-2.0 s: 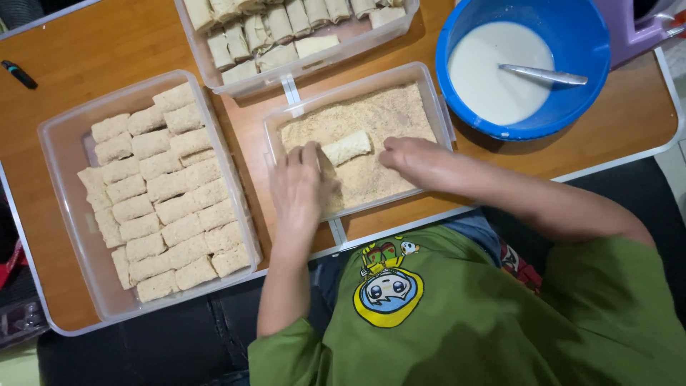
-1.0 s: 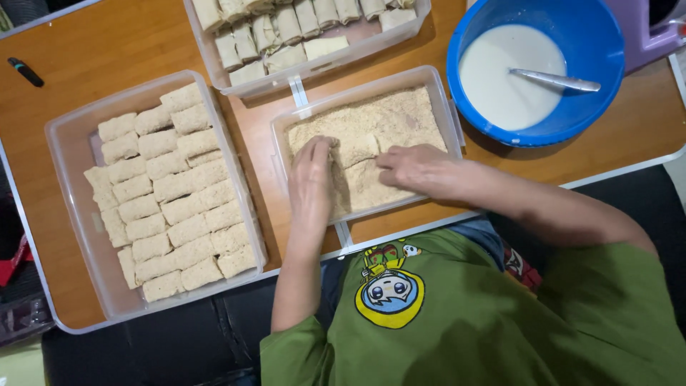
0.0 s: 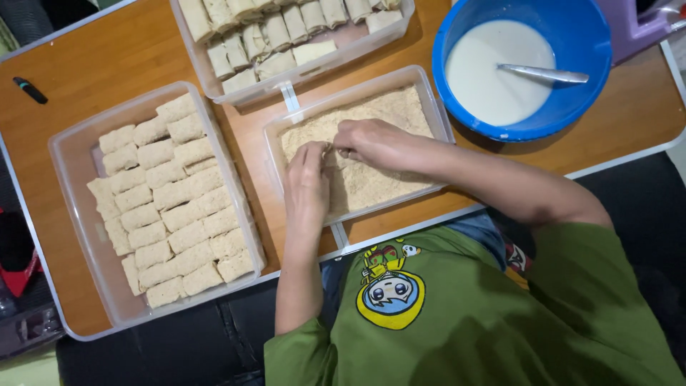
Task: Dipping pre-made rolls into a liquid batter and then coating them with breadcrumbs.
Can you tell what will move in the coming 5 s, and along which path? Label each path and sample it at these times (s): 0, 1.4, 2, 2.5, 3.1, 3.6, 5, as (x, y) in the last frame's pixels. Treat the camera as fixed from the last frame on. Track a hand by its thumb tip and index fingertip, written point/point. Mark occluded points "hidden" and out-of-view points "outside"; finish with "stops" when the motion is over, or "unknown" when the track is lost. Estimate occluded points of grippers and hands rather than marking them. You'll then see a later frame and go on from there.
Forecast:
left hand: (318, 168)/(324, 148) (332, 175)/(318, 141) (316, 174)/(301, 135) (349, 199)/(319, 160) (327, 185)/(322, 170) (332, 183)/(318, 157) (334, 174)/(333, 153)
right hand: (349, 155)/(350, 152) (343, 145)/(336, 137) (325, 158)/(320, 155) (414, 182)/(402, 155) (356, 167)/(351, 155) (334, 168)/(333, 166) (364, 153)/(367, 150)

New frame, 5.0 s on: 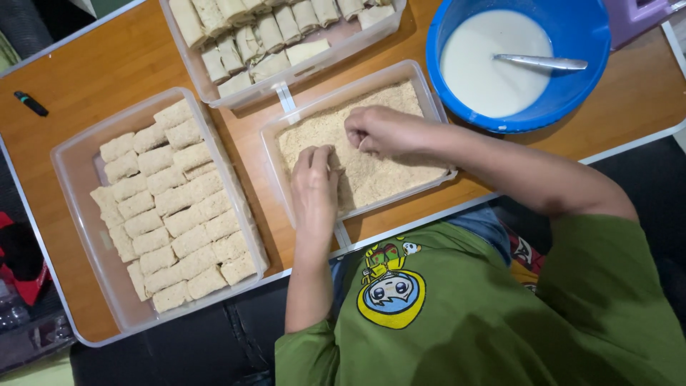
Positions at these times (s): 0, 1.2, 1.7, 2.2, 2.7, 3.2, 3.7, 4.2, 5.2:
pale filled pastry roll: (348, 151) (348, 151) (345, 155) (361, 139) (371, 135) stops
left hand: (333, 170)/(330, 149) (342, 190)/(327, 172) (329, 176)/(324, 149) (336, 181)/(321, 145) (343, 189)/(331, 151) (338, 171)/(337, 161) (330, 145)/(340, 115) (339, 175)/(328, 129) (338, 138)/(350, 127)
right hand: (363, 148)/(365, 145) (399, 165)/(387, 157) (354, 166)/(344, 148) (379, 137)/(364, 123) (380, 190)/(368, 185) (392, 147)/(391, 144) (360, 128)/(360, 122) (412, 158)/(404, 144) (369, 138)/(373, 137)

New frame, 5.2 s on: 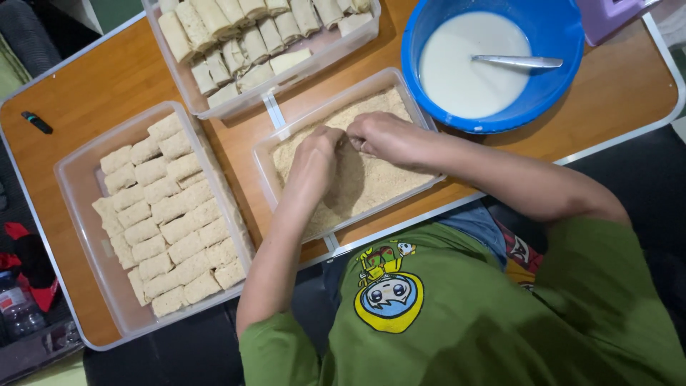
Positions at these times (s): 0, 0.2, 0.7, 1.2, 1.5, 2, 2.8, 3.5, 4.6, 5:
left hand: (332, 149)/(343, 137) (325, 146)/(337, 131) (326, 165)/(327, 141) (335, 164)/(329, 148) (347, 181)/(328, 136) (327, 174)/(320, 161) (329, 177)/(324, 155) (338, 155)/(344, 129) (329, 189)/(323, 169) (335, 181)/(331, 153)
right hand: (364, 148)/(367, 146) (360, 150)/(366, 146) (367, 140)/(375, 137) (368, 156)/(369, 149) (361, 172)/(341, 133) (370, 152)/(367, 139) (399, 151)/(388, 149) (371, 147)/(377, 148) (363, 164)/(355, 136) (361, 170)/(353, 138)

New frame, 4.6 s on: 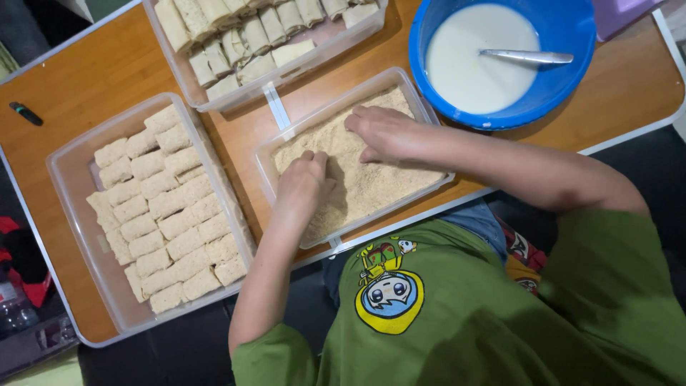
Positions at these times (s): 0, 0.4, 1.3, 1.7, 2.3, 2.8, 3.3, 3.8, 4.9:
pale filled pastry roll: (358, 145) (353, 150) (350, 138) (358, 138) (352, 141) (352, 143) (352, 147) (346, 151) (328, 154)
left hand: (329, 187)/(323, 166) (336, 179)/(332, 150) (336, 174)/(327, 140) (329, 184)/(328, 164) (324, 156)/(329, 134) (331, 164)/(341, 149) (331, 158)/(332, 137) (343, 165)/(341, 134) (322, 164)/(322, 146)
right hand: (364, 162)/(356, 133) (362, 168)/(354, 135) (376, 157)/(368, 148) (394, 170)/(392, 166) (356, 139)/(357, 134) (360, 144)/(365, 145) (364, 161)/(359, 136) (356, 162)/(346, 139) (322, 148)/(323, 149)

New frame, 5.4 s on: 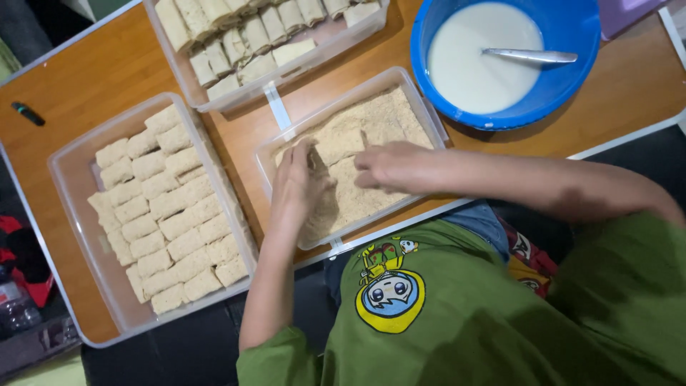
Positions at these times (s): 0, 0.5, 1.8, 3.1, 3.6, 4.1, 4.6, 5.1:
left hand: (333, 178)/(316, 141) (314, 173)/(312, 161) (322, 180)/(319, 168) (324, 199)/(322, 175) (322, 166)/(324, 146) (318, 168)/(317, 144) (329, 194)/(319, 175) (311, 173)/(320, 146)
right hand: (376, 190)/(372, 185) (363, 145)/(364, 141) (375, 163)/(383, 163) (394, 176)/(396, 177) (353, 150)/(354, 147) (340, 150)/(347, 149) (385, 193)/(378, 188) (359, 148)/(358, 147)

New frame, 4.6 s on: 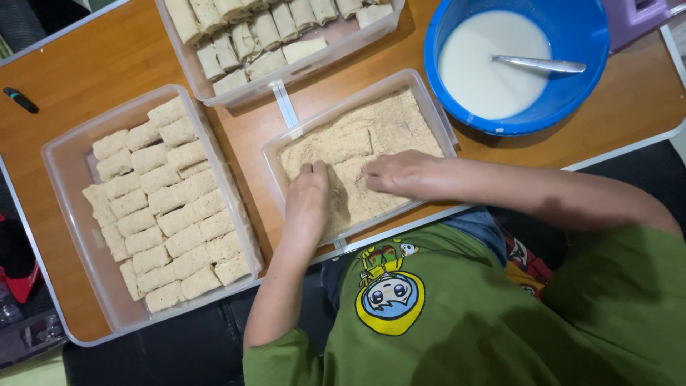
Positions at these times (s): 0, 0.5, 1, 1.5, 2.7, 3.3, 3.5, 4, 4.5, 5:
pale filled pastry roll: (348, 145) (343, 145) (339, 147) (348, 139) (348, 139) (343, 140) (346, 141) (348, 146) (348, 146) (336, 151)
left hand: (330, 191)/(322, 172) (314, 169)/(325, 143) (324, 172)/(321, 142) (320, 187)/(323, 174) (312, 177)/(318, 149) (316, 158)/(312, 143) (327, 154)/(329, 134) (342, 172)/(335, 138) (316, 180)/(318, 167) (331, 185)/(314, 146)
right hand: (388, 191)/(381, 186) (363, 145)/(363, 145) (333, 149)/(333, 148) (425, 176)/(408, 167) (350, 176)/(353, 172) (357, 138)/(364, 136) (357, 152)/(348, 130) (396, 158)/(392, 143) (369, 164)/(377, 159) (330, 155)/(331, 154)

